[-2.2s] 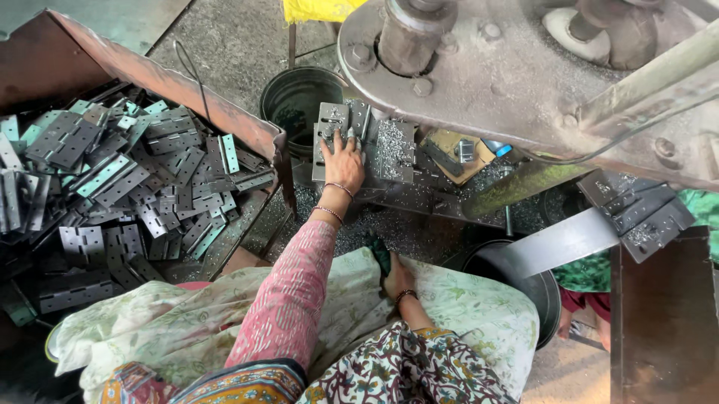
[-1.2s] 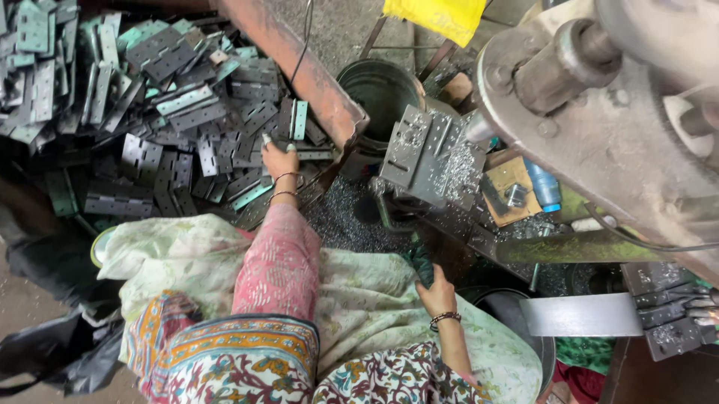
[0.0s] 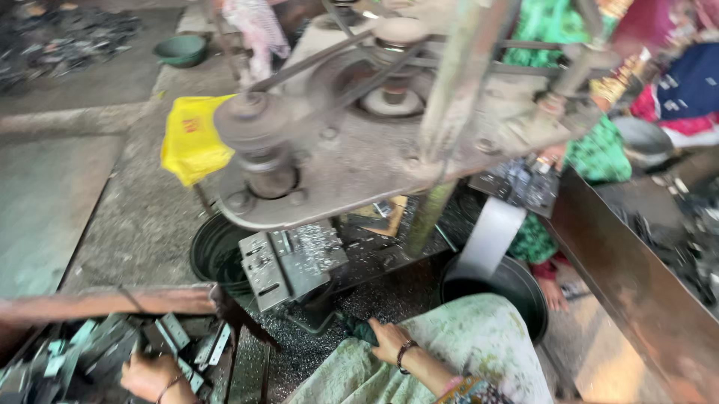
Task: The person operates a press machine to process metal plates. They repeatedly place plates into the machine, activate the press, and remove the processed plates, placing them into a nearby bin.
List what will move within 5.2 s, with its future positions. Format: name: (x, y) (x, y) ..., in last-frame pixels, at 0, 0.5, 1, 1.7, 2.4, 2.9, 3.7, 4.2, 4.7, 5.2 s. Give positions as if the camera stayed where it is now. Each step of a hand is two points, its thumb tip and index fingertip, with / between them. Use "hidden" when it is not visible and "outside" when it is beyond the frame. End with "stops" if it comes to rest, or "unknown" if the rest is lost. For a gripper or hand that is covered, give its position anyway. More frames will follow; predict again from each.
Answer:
steel hinge plate: (146, 346) hidden hidden (288, 270) (282, 245) (282, 241) (280, 238) (279, 233) stops
right hand: (377, 349)/(374, 324) (366, 346)/(368, 325) (365, 350)/(367, 328) (363, 340)/(362, 315) (368, 341)/(366, 316) (369, 340)/(367, 321) (364, 342)/(368, 321) (367, 341)/(362, 320) (364, 343)/(361, 321) (366, 344)/(368, 319)

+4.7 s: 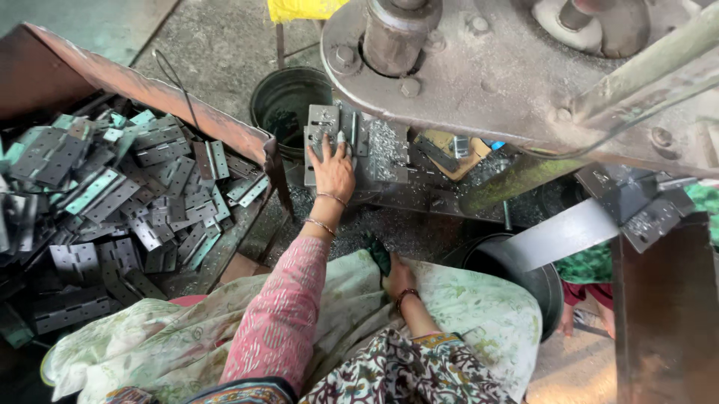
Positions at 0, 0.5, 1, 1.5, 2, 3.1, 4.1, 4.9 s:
press lever with dark green wrapped grip: (380, 257) (384, 247) (380, 257) (376, 253) (382, 255) (413, 264) (412, 268) (401, 243)
steel hinge plate: (354, 132) (355, 127) (365, 126) (359, 135) (361, 145) (362, 152) (360, 154) (366, 148)
left hand: (351, 160)/(348, 151) (353, 156)/(348, 147) (363, 155)/(359, 140) (364, 172)/(358, 155) (363, 183)/(360, 171) (358, 190)/(358, 173) (355, 194)/(356, 179) (377, 173)/(361, 156)
right hand: (386, 268)/(391, 248) (390, 270)/(400, 250) (392, 271)/(396, 256) (394, 263)/(405, 241) (398, 257)/(406, 238) (404, 267)/(409, 251) (403, 268)/(406, 253) (401, 266)/(408, 247)

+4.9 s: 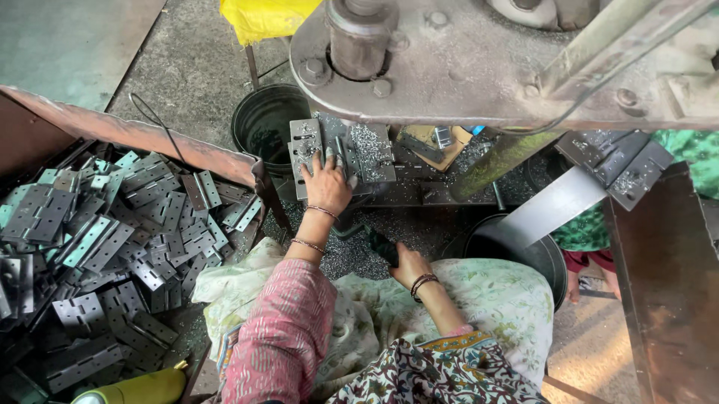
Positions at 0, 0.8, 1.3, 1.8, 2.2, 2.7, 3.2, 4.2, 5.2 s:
press lever with dark green wrapped grip: (383, 248) (379, 252) (365, 247) (365, 247) (365, 247) (372, 256) (373, 252) (372, 257) (366, 260)
steel hinge plate: (340, 157) (339, 186) (374, 172) (349, 183) (341, 173) (337, 160) (337, 153) (336, 144) (332, 131)
left hand: (354, 181)/(337, 165) (341, 196)/(338, 185) (347, 180)/(350, 176) (326, 181)/(320, 163) (346, 196)/(338, 188) (342, 184)/(333, 179) (337, 181)/(333, 177) (345, 178)/(334, 172) (340, 169)/(334, 159)
right hand: (392, 269)/(397, 248) (389, 270)/(396, 245) (391, 190)/(394, 182) (370, 207)/(369, 196) (371, 228)/(368, 205) (381, 273)/(391, 250) (390, 273)/(397, 255) (390, 271)/(398, 253) (382, 272)/(390, 257)

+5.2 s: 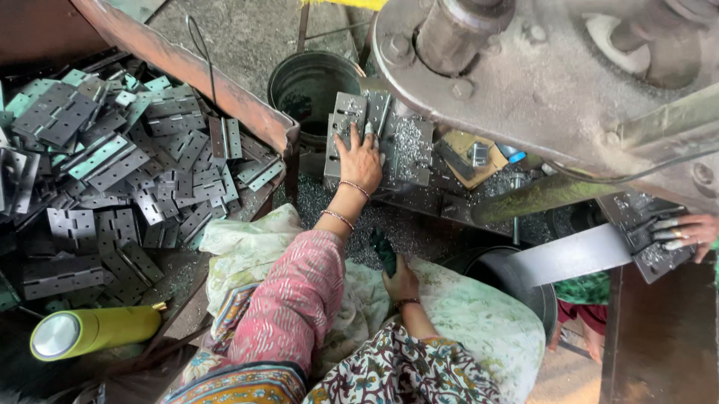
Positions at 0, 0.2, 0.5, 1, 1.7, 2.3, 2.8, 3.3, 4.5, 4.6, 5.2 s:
steel hinge plate: (379, 118) (379, 118) (351, 123) hidden hidden hidden hidden hidden hidden hidden hidden
steel hinge plate: hidden hidden hidden hidden (203, 219) (195, 221) (312, 126) (374, 161) (377, 121) stops
left hand: (376, 157)/(371, 145) (380, 157)/(371, 145) (358, 157)/(352, 137) (216, 211)/(206, 199) (237, 235)/(218, 223) (203, 230)/(196, 221) (312, 140)/(307, 119) (370, 198)/(384, 178) (378, 177)/(379, 155) (377, 179)/(380, 159) (371, 165)/(364, 160)
right hand: (381, 269)/(392, 257) (381, 269)/(393, 255) (392, 267)/(405, 249) (395, 266)/(405, 249) (398, 266)/(409, 249) (397, 267)/(406, 247) (392, 264)/(405, 241) (388, 265)/(401, 246) (386, 270)/(399, 243) (382, 269)/(393, 248) (392, 271)/(403, 253)

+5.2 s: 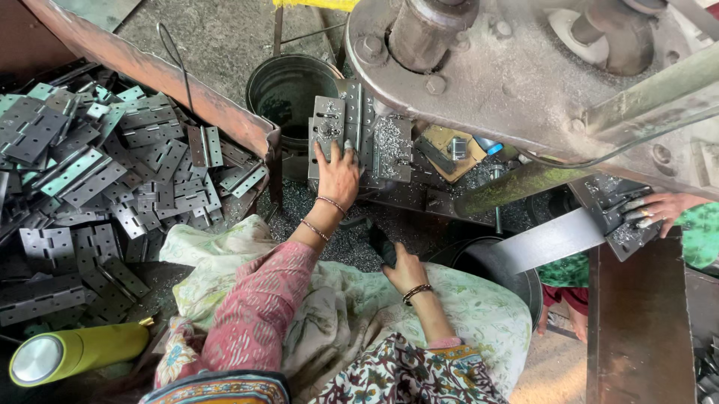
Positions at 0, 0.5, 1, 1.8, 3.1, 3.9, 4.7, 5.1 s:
steel hinge plate: (359, 123) (361, 129) (358, 122) (358, 120) (361, 149) (363, 173) (366, 172) (363, 152)
left hand: (357, 165)/(350, 161) (356, 162)/(353, 157) (355, 149)/(350, 143) (357, 148)/(349, 140) (363, 186)/(356, 158) (361, 187)/(361, 172) (357, 167)/(351, 145) (371, 177)/(356, 156)
right hand: (387, 269)/(396, 250) (375, 267)/(387, 248) (378, 269)/(393, 247) (378, 267)/(389, 248) (386, 262)/(395, 245) (384, 258)/(397, 242) (382, 200)/(379, 178) (383, 235)/(387, 210)

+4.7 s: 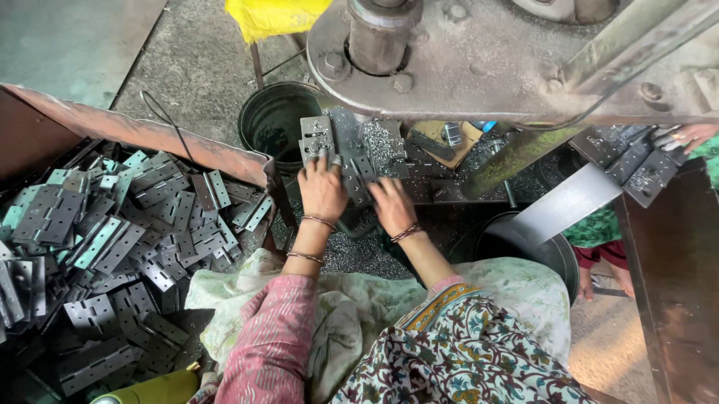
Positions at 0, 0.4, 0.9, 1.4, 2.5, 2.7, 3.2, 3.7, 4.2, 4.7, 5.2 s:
steel hinge plate: (357, 180) (351, 160) (350, 150) (347, 147) (348, 139) (347, 140) (346, 127) (344, 132) (348, 130) (348, 135) (345, 135)
left hand: (347, 177)/(336, 157) (364, 182)/(345, 166) (359, 174)/(343, 162) (355, 169)/(346, 163) (351, 169)/(346, 161) (351, 168)/(345, 157) (346, 155)/(340, 146) (350, 170)/(344, 165) (356, 161)/(345, 150) (357, 170)/(347, 163) (355, 171)/(344, 159)
right hand: (379, 202)/(371, 182) (389, 236)/(387, 211) (393, 267)/(400, 240) (405, 267)/(407, 241) (393, 266)/(401, 242) (395, 265)/(402, 239) (396, 265)/(402, 244) (404, 262)/(410, 237) stops

